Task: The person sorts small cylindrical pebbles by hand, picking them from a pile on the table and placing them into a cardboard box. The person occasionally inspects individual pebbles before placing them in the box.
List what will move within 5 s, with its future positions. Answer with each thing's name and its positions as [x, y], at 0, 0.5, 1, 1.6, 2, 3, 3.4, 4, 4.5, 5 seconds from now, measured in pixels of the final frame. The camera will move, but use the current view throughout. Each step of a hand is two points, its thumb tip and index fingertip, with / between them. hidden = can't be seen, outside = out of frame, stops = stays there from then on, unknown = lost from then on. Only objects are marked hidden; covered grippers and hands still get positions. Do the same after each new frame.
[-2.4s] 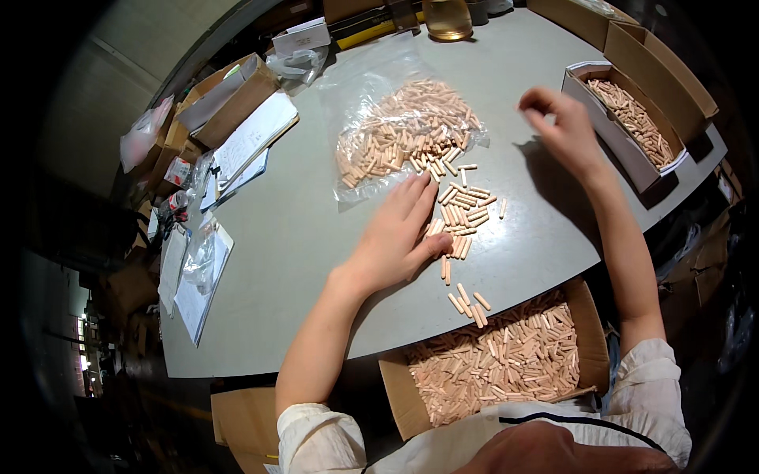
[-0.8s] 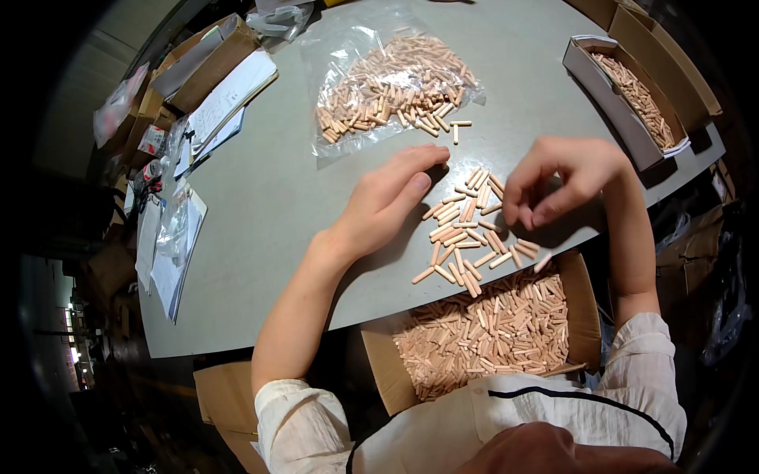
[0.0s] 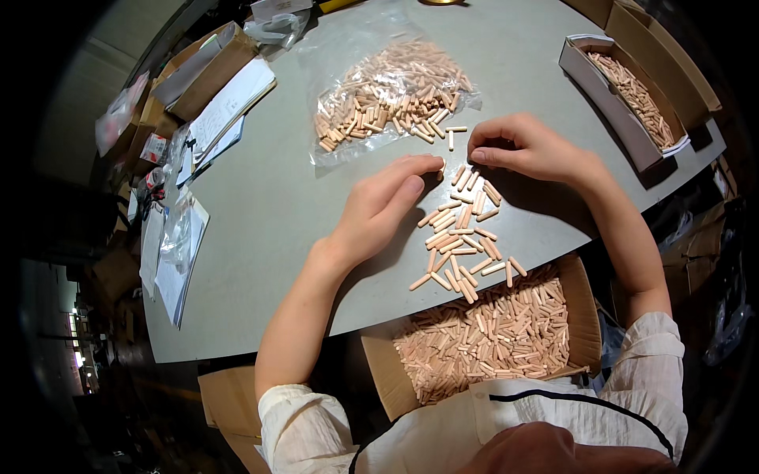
bunch of small wooden dowels: [465, 232] [462, 244] [495, 277] hidden hidden hidden hidden hidden hidden hidden
pile of small wooden dowels: hidden hidden hidden hidden [417, 120] [396, 198] [404, 190] [402, 190] [407, 191] [432, 192]
left hand: [419, 180]/[438, 166] [430, 192]/[446, 164] [494, 260]/[514, 226] [369, 124]/[366, 105] [440, 94]/[422, 87] [400, 252]/[341, 192] [404, 232]/[342, 168] [315, 171]/[309, 153] [403, 264]/[359, 192] [458, 247]/[419, 155]
right hand: [477, 168]/[477, 159] [476, 145]/[469, 146] [463, 124]/[455, 125] [475, 92]/[465, 95] [472, 99]/[462, 101] [450, 205]/[424, 159] [452, 153]/[439, 114] [470, 107]/[452, 109] [457, 134]/[441, 114] [449, 161]/[432, 128]

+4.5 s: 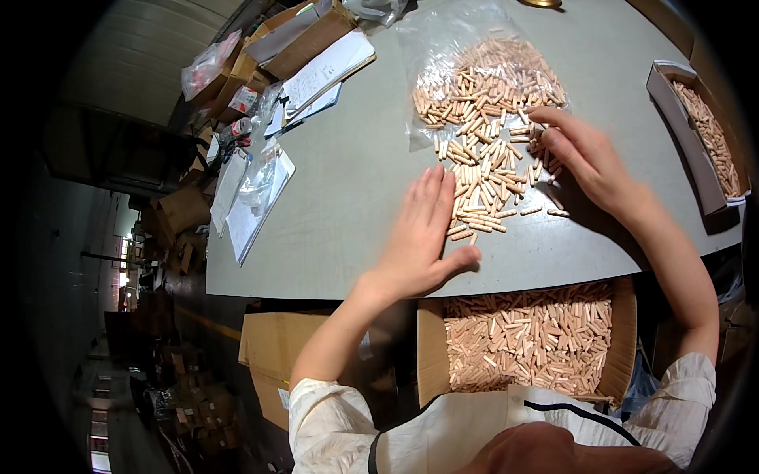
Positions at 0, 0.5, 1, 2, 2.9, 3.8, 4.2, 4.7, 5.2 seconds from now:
pile of small wooden dowels: [492, 180] [514, 186] [520, 179] [495, 177] [495, 177] [506, 189] [478, 191] [478, 191] [519, 183]
left hand: [475, 248]/[447, 172] [528, 244]/[508, 149] [534, 238]/[498, 144] [458, 126]/[477, 127] [474, 129]/[479, 123] [488, 158]/[501, 138] [466, 133]/[485, 122] [474, 130]/[489, 121] [507, 167]/[490, 121]
right hand: [546, 136]/[534, 114] [535, 160]/[524, 126] [534, 198]/[536, 126] [521, 145]/[527, 133] [539, 134]/[539, 125] [546, 170]/[535, 165] [533, 170]/[532, 163] unknown

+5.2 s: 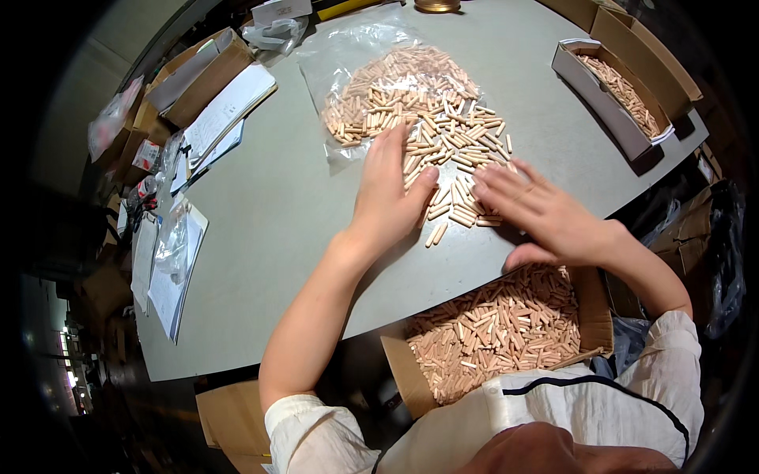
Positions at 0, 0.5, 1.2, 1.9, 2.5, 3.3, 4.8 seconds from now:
pile of small wooden dowels: [460, 178] [466, 181] [466, 192] [462, 191] [456, 193] [461, 193] [456, 206]
left hand: [431, 170]/[404, 129] [433, 173]/[408, 133] [421, 166]/[409, 135] [405, 158]/[411, 142] [403, 157]/[408, 141] [397, 153]/[399, 134] [414, 152]/[421, 146]
right hand: [506, 265]/[482, 187] [512, 304]/[487, 222] [549, 148]/[514, 131] [529, 205]/[494, 188] [502, 217]/[479, 183] [567, 137]/[515, 144] [517, 258]/[500, 246]

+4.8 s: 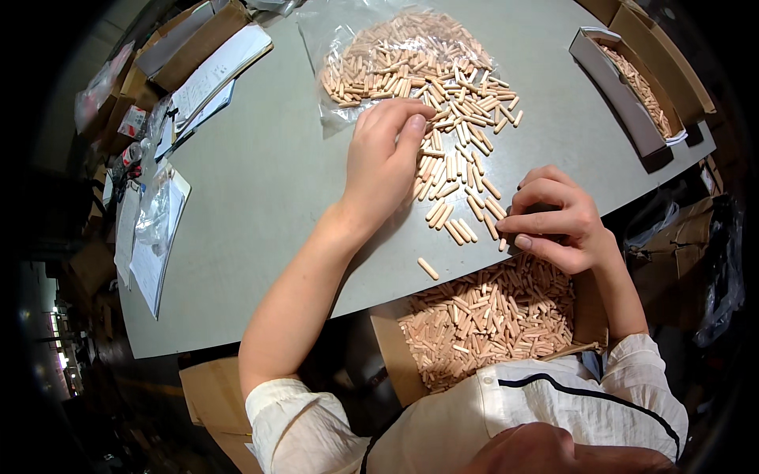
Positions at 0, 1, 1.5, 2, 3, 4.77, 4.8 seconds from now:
pile of small wooden dowels: [460, 180] [457, 180] [458, 196] stops
single wooden dowel: hidden hidden [503, 218] [453, 119] [454, 138] [444, 154] [445, 154]
left hand: [420, 118]/[427, 113] [423, 119]/[430, 115] [429, 124]/[432, 104] [460, 147]/[454, 140] [451, 144]/[450, 141] [432, 142]/[424, 158] [432, 142]/[424, 158]
right hand: [523, 242]/[506, 227] [500, 229]/[497, 209] [510, 216]/[515, 205] [465, 115]/[453, 115] [470, 144]/[464, 138] [464, 168]/[463, 164] [462, 166]/[463, 162]

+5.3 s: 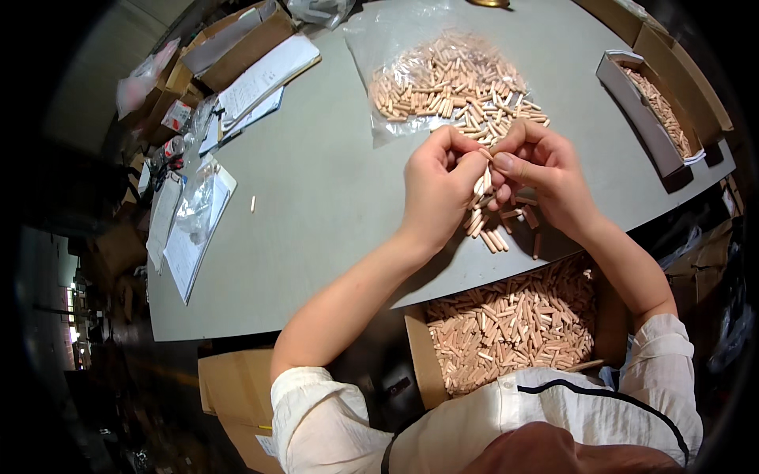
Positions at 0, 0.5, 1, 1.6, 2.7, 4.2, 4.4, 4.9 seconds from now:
single wooden dowel: [253, 204] [289, 190] [329, 178] hidden hidden hidden hidden hidden
left hand: [483, 154]/[476, 160] [274, 174]/[257, 156] [404, 230]/[375, 183] [478, 259]/[466, 182] [443, 214]/[428, 169] [403, 193]/[395, 163] [407, 195]/[406, 171] [482, 267]/[499, 239]
right hand: [499, 159]/[500, 159] [665, 96]/[661, 79] [557, 151]/[547, 121] [530, 252]/[503, 172] [570, 223]/[541, 215] [571, 188]/[554, 157] [570, 200]/[550, 173] [571, 196]/[558, 170]

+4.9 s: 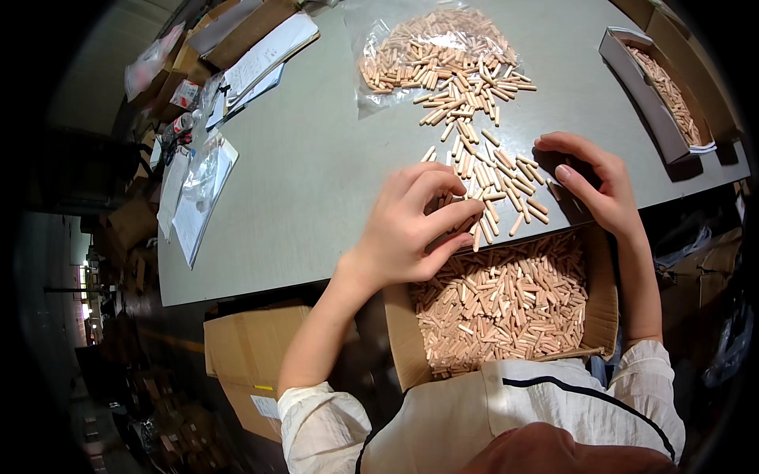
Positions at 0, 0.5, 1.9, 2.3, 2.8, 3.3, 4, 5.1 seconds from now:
pile of small wooden dowels: [493, 182] [490, 183] [488, 188] [490, 186] [477, 167] [497, 204] [497, 204] hidden
left hand: [461, 237]/[477, 209] [469, 228]/[479, 219] [443, 189]/[423, 140] [475, 284]/[459, 202] [443, 185]/[422, 128] [390, 148]/[406, 127] [409, 155]/[426, 134] [485, 245]/[520, 241]
right hand: [560, 170]/[547, 142] [564, 172]/[552, 158] [600, 168]/[587, 135] [547, 270]/[541, 181] [524, 175]/[506, 127] [562, 142]/[536, 119] [556, 129]/[528, 126] [567, 114]/[536, 138]

